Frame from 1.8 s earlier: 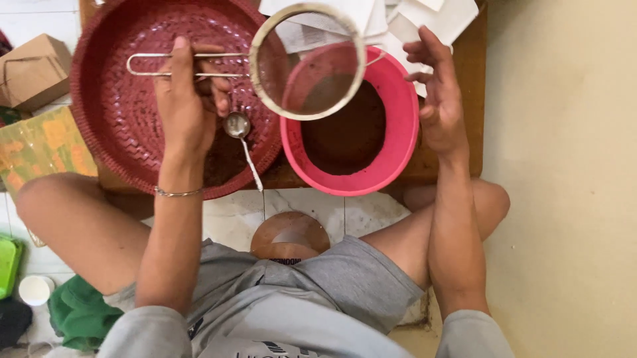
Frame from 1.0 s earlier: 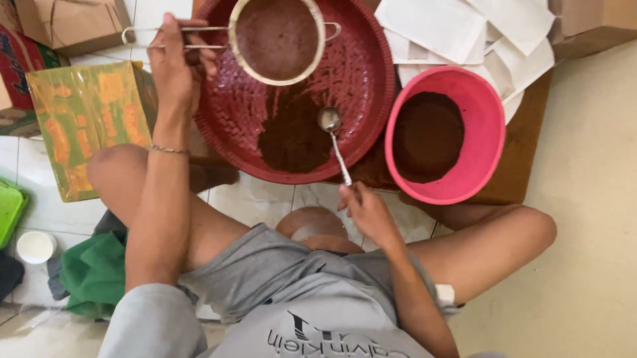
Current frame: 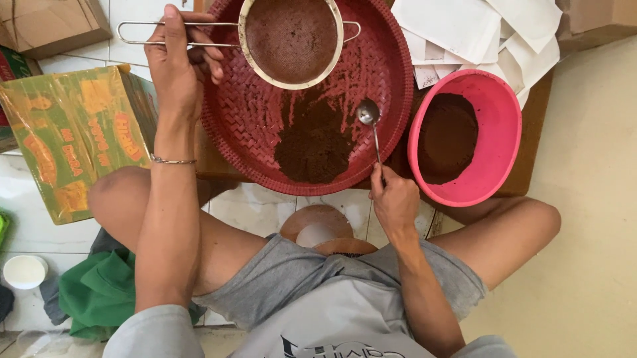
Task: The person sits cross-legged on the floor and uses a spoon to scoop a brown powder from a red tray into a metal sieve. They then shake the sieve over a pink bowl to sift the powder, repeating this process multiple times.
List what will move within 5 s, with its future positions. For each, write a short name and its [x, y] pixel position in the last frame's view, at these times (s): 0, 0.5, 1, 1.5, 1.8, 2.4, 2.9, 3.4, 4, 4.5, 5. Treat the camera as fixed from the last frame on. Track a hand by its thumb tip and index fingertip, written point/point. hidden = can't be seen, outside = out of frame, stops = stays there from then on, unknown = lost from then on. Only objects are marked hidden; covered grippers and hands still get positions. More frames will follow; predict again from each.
metal mesh sieve with wire handle: [291, 38] [297, 41] [311, 72] [308, 72] [282, 44] [273, 45] [273, 47] [277, 49] [282, 49] stops
metal spoon: [376, 137] [351, 148] [362, 107] [390, 110] [372, 125] [328, 131] [353, 121] [356, 127] stops
left hand: [165, 14]/[209, 18] [176, 11]/[220, 20] [212, 25]/[248, 42] [206, 28]/[243, 43] [151, 16]/[194, 23] [139, 16]/[181, 25] [149, 17]/[195, 28] [156, 18]/[202, 28] [163, 15]/[206, 28] [168, 15]/[210, 29] [170, 18]/[212, 31]
right hand: [377, 167]/[375, 169] [366, 173]/[353, 178] [370, 153]/[368, 146] [396, 157]/[393, 140] [379, 159]/[374, 150] [358, 150]/[353, 139] [379, 148]/[371, 136] [378, 153]/[372, 139] [371, 159]/[369, 142] stops

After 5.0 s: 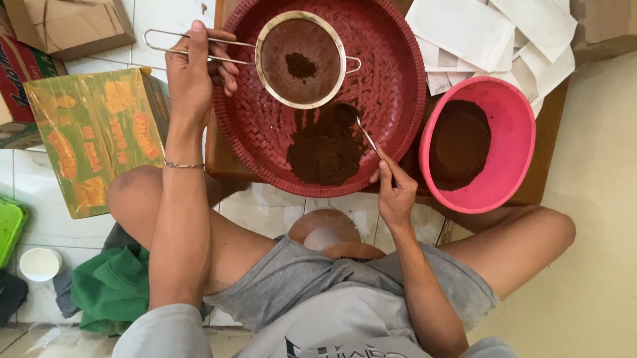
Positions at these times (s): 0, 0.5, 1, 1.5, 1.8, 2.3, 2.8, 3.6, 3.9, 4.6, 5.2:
metal mesh sieve with wire handle: [301, 60] [305, 69] [315, 88] [300, 69] [291, 54] [290, 56] [288, 61] [288, 54] [288, 38] [283, 41] [271, 62]
metal spoon: [366, 135] [385, 124] [348, 107] [406, 110] [368, 105] [333, 134] [313, 154] [293, 132] [273, 62] [272, 71] [347, 113]
left hand: [194, 25]/[231, 38] [205, 25]/[241, 43] [225, 33]/[255, 54] [195, 22]/[234, 41] [165, 16]/[207, 26] [162, 20]/[206, 31] [156, 22]/[202, 32] [152, 15]/[202, 27] [147, 7]/[196, 17] [147, 2]/[195, 17] [137, 38]/[186, 43]
right hand: [379, 165]/[379, 149] [401, 162]/[397, 144] [364, 148]/[366, 128] [414, 159]/[417, 142] [378, 137]/[379, 119] [359, 156]/[351, 137] [355, 168]/[341, 154] [337, 142]/[322, 130] [308, 93]/[302, 77] [310, 112]/[305, 98] [367, 134]/[353, 118]

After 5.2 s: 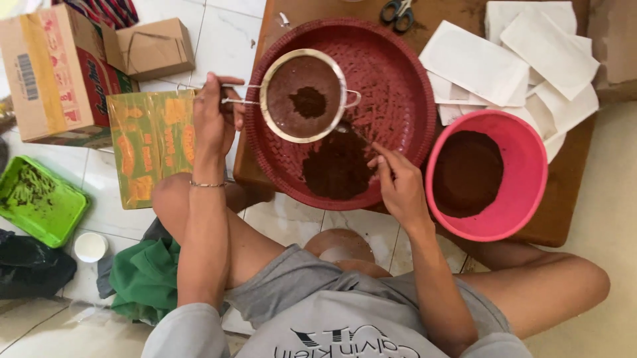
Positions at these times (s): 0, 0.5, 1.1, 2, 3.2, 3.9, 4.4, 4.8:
metal mesh sieve with wire handle: [304, 96] [315, 124] [328, 150] [429, 180] [488, 178] [486, 169] [488, 166] [497, 164]
metal spoon: [360, 137] [369, 185] [364, 204] stops
left hand: [204, 76]/[239, 80] [226, 107]/[255, 111] [232, 145]/[261, 143] [346, 148]/[369, 154] [409, 137]/[428, 146] [411, 126]/[428, 136] [416, 121]/[431, 130] [428, 117]/[441, 127]
right hand: [382, 159]/[370, 145] [374, 203]/[371, 181] [416, 270]/[403, 234] [499, 220]/[517, 141] [534, 218]/[562, 143] [530, 221]/[557, 145] [530, 220]/[553, 144] [531, 217]/[550, 144]

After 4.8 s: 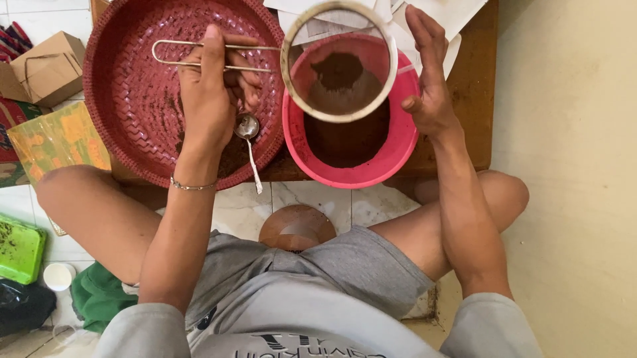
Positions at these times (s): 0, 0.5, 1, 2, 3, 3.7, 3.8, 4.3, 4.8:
metal mesh sieve with wire handle: [338, 62] [361, 61] [372, 72] [384, 60] [393, 67] [392, 67] [392, 53] [383, 70] [357, 85]
left hand: [211, 32]/[254, 41] [231, 17]/[276, 32] [248, 17]/[290, 36] [253, 11]/[296, 25] [269, 16]/[308, 33] [264, 14]/[308, 32] [258, 11]/[303, 23] [261, 19]/[302, 37] [244, 40]/[284, 56]
right hand: [403, 110]/[406, 16] [416, 98]/[423, 9] [427, 100]/[433, 8] [449, 103]/[445, 13] [460, 96]/[451, 13] [459, 97]/[445, 12] [462, 98]/[448, 11] [453, 98]/[440, 11] [439, 104]/[422, 16]

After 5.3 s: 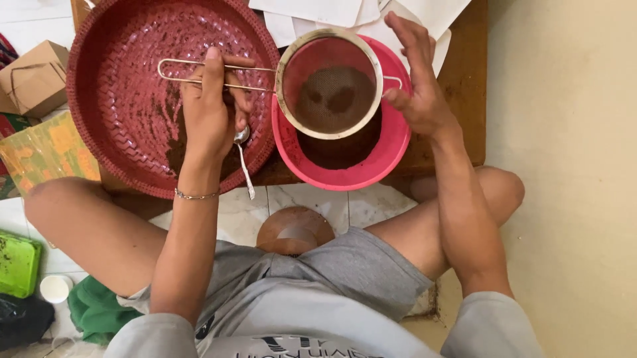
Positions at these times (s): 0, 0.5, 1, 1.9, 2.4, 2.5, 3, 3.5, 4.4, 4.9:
metal mesh sieve with wire handle: [329, 84] [321, 87] [313, 68] [317, 68] [342, 84] [344, 72] [361, 58] [325, 53] [149, 54] [135, 63]
metal spoon: [243, 159] [243, 159] [243, 159] [243, 159] [243, 159] [243, 159] [243, 159] [243, 159] [260, 144] [246, 125]
left hand: [209, 52]/[253, 63] [205, 58]/[243, 68] [195, 53]/[233, 55] [193, 51]/[235, 51] [215, 40]/[263, 56] [215, 42]/[261, 48] [231, 35]/[275, 38] [193, 36]/[238, 37] [34, 64]/[84, 59] [23, 63]/[74, 61]
right hand: [383, 96]/[387, 18] [380, 103]/[383, 19] [380, 109]/[383, 20] [380, 109]/[380, 22] [383, 113]/[395, 18] [407, 110]/[405, 19] [434, 104]/[424, 19] [442, 96]/[437, 15] [279, 170]/[275, 180] [271, 151]/[274, 151]

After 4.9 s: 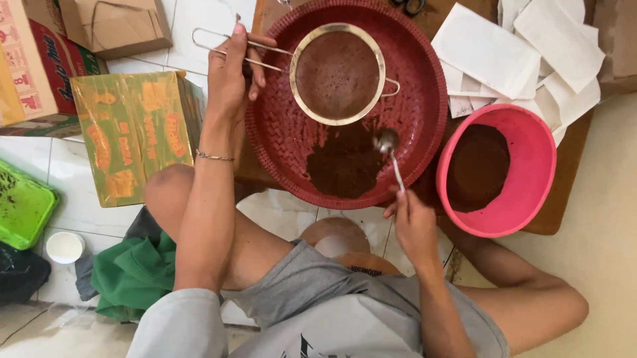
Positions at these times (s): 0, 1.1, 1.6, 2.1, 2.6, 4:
metal mesh sieve with wire handle: [337, 74] [354, 110] [356, 107] [347, 84] [345, 85] [336, 72]
metal spoon: [394, 165] [405, 150] [418, 153] [412, 150] [395, 182] [408, 180]
left hand: [235, 27]/[273, 43] [284, 52]/[310, 75] [284, 50]/[311, 71] [260, 41]/[289, 52] [258, 42]/[289, 53] [228, 43]/[266, 49]
right hand: [400, 194]/[390, 189] [406, 190]/[408, 161] [418, 195]/[421, 170] [410, 187]/[417, 159] [407, 228]/[404, 195] [417, 221]/[417, 191]

